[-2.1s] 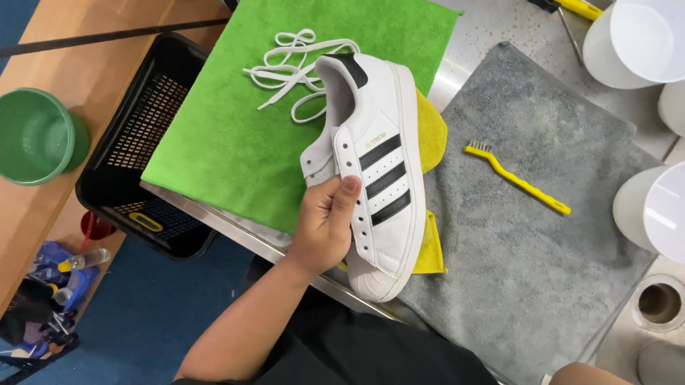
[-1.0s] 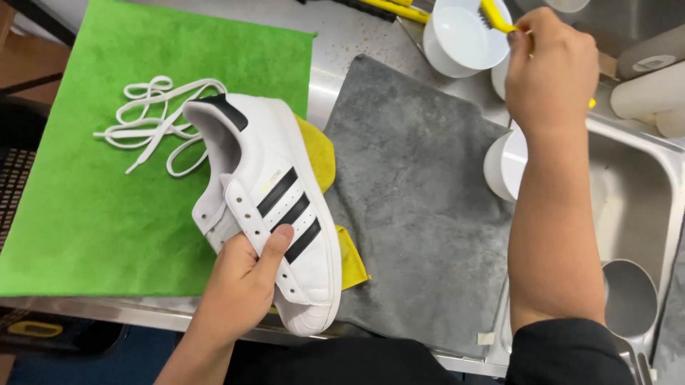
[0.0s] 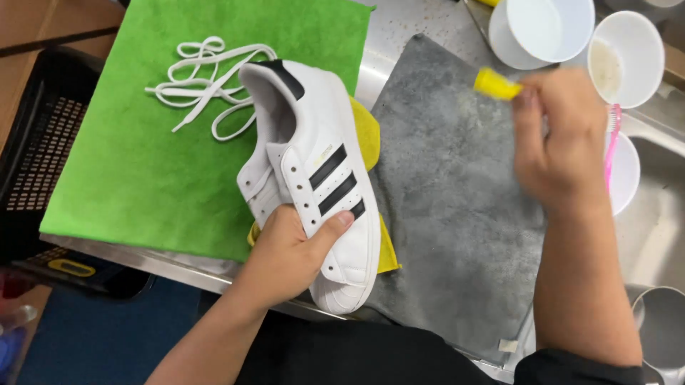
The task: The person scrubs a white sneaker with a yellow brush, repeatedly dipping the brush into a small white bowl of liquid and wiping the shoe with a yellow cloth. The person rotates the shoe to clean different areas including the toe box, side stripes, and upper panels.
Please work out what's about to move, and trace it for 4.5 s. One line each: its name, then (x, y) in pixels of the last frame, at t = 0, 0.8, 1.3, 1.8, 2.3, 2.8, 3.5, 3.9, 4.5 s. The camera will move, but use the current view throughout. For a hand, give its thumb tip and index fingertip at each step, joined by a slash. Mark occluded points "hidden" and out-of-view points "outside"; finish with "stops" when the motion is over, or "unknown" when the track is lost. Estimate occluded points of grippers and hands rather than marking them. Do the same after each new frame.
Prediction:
yellow scrub brush: (535, 96) (419, 221) (404, 232) (413, 218) (412, 227) (424, 203) (428, 204) (403, 241) (403, 218)
right hand: (526, 94)/(521, 102) (390, 234)/(404, 234) (377, 244)/(392, 240) (381, 235)/(398, 228) (384, 239)/(402, 231) (390, 224)/(406, 216) (393, 227)/(408, 224) (373, 259)/(392, 253) (367, 244)/(397, 237)

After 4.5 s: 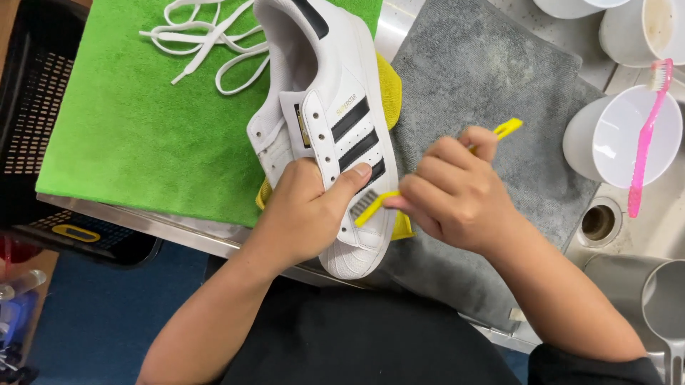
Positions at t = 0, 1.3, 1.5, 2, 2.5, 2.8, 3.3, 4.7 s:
white sneaker with black stripes: (332, 130) (329, 133) (329, 132) (328, 129) (328, 130) (328, 128) (328, 134) (141, 96)
yellow scrub brush: (437, 173) (444, 197) (454, 167) (433, 192) (427, 177) (429, 174) (434, 189) (482, 140)
yellow microfiber cloth: (392, 118) (392, 118) (392, 118) (392, 118) (392, 118) (392, 118) (392, 118) (315, 155)
left hand: (364, 169)/(371, 173) (359, 168)/(363, 169) (358, 168)/(365, 160) (359, 167)/(350, 192) (358, 168)/(365, 172) (359, 168)/(367, 166) (358, 167)/(367, 160) (232, 105)/(237, 189)
right hand: (390, 205)/(422, 199) (397, 223)/(435, 217) (406, 190)/(440, 190) (385, 227)/(425, 219) (374, 207)/(416, 202) (376, 206)/(417, 200) (388, 215)/(420, 209) (298, 217)/(265, 201)

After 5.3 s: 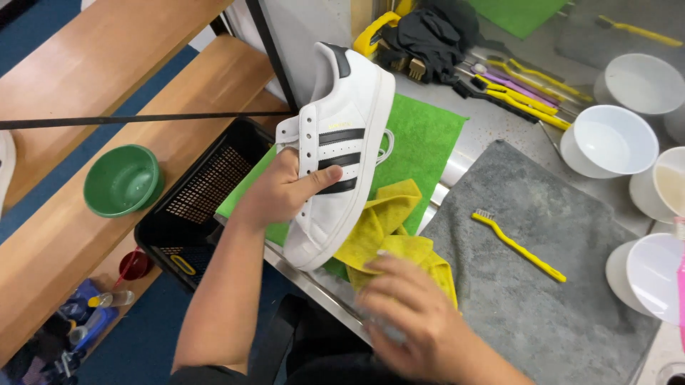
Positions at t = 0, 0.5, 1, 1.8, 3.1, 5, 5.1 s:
white sneaker with black stripes: (337, 155) (395, 227) (381, 236) (453, 250) (420, 250) (398, 286) (394, 285)
yellow scrub brush: (519, 248) (519, 248) (519, 248) hidden (506, 243) hidden hidden
left hand: (342, 172)/(355, 154) (373, 245)/(383, 240) (353, 264)/(366, 260) (427, 222)/(430, 219) (422, 238)/(428, 212) (385, 294)/(407, 288) (383, 294)/(407, 287)

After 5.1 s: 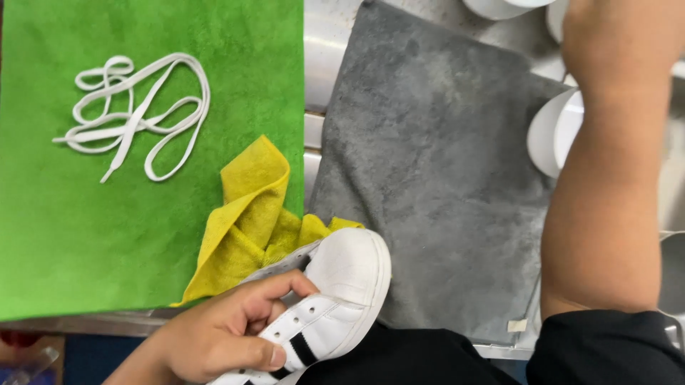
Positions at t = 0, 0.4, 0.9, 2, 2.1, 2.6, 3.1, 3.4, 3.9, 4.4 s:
white sneaker with black stripes: (300, 326) (309, 304) (308, 309) (322, 318) (322, 317) (326, 317) (324, 318) (327, 317) (323, 317) (320, 313)
yellow scrub brush: hidden outside outside (472, 197) (449, 235) (461, 189) (420, 216) (438, 165) (436, 223) (445, 220)
left hand: (287, 361)/(319, 310) (282, 343)/(313, 286) (286, 343)/(317, 288) (325, 348)/(355, 315) (324, 349)/(352, 315) (330, 351)/(356, 322) (327, 351)/(349, 322) (325, 352)/(350, 320) (321, 352)/(348, 319) (317, 347)/(345, 312)
right hand: outside outside outside (431, 235)/(456, 222) (412, 286)/(439, 260) (425, 218)/(451, 211) (385, 263)/(423, 245) (398, 203)/(432, 194) (393, 280)/(438, 254) (402, 274)/(444, 250)

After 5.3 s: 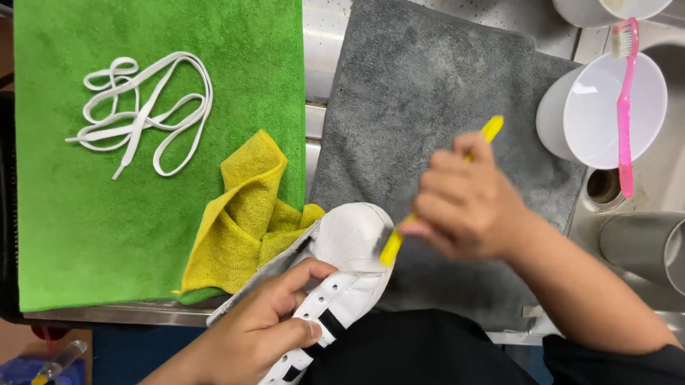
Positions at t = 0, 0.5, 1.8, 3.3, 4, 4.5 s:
white sneaker with black stripes: (321, 303) (318, 303) (310, 311) outside (353, 313) (325, 252)
yellow scrub brush: (441, 192) (423, 211) (445, 137) (472, 188) (456, 133) (470, 124)
yellow microfiber cloth: (246, 219) (246, 219) (246, 219) (319, 147) (233, 173) (233, 173)
left hand: (317, 333)/(345, 296) (314, 332)/(341, 297) (305, 342)/(334, 299) outside (345, 280)/(356, 222) (311, 221)/(331, 170)
right hand: (398, 229)/(433, 216) (371, 262)/(421, 246) (413, 138)/(432, 157) (282, 199)/(270, 200) (429, 149)/(425, 116) (471, 129)/(469, 120)

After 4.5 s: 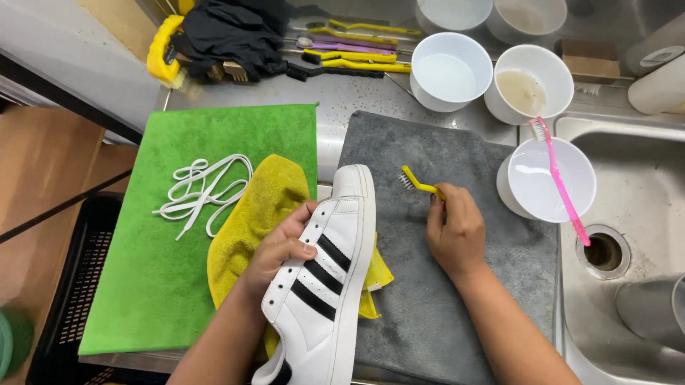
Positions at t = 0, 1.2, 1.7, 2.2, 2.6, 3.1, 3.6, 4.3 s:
white sneaker with black stripes: (323, 280) (317, 267) (330, 280) (332, 275) (337, 272) (334, 279) (215, 309) (256, 308)
yellow scrub brush: (432, 190) (431, 195) (443, 199) (414, 198) (409, 167) (405, 163) (417, 184) (417, 184)
yellow microfiber cloth: (262, 222) (262, 222) (262, 222) (262, 222) (262, 222) (262, 222) (303, 267) (331, 264)
left hand: (313, 254)/(328, 220) (296, 244)/(311, 206) (309, 267)/(324, 239) (318, 267)/(328, 239) (324, 265)/(329, 247) (321, 271)/(337, 242) (190, 321)/(200, 262) (240, 307)/(239, 276)
right hand: (439, 196)/(436, 189) (434, 198)/(435, 196) (447, 202)/(442, 201) (408, 182)/(421, 203) (399, 159)/(414, 176) (398, 156)/(411, 174) (298, 244)/(318, 210) (305, 255)/(288, 247)

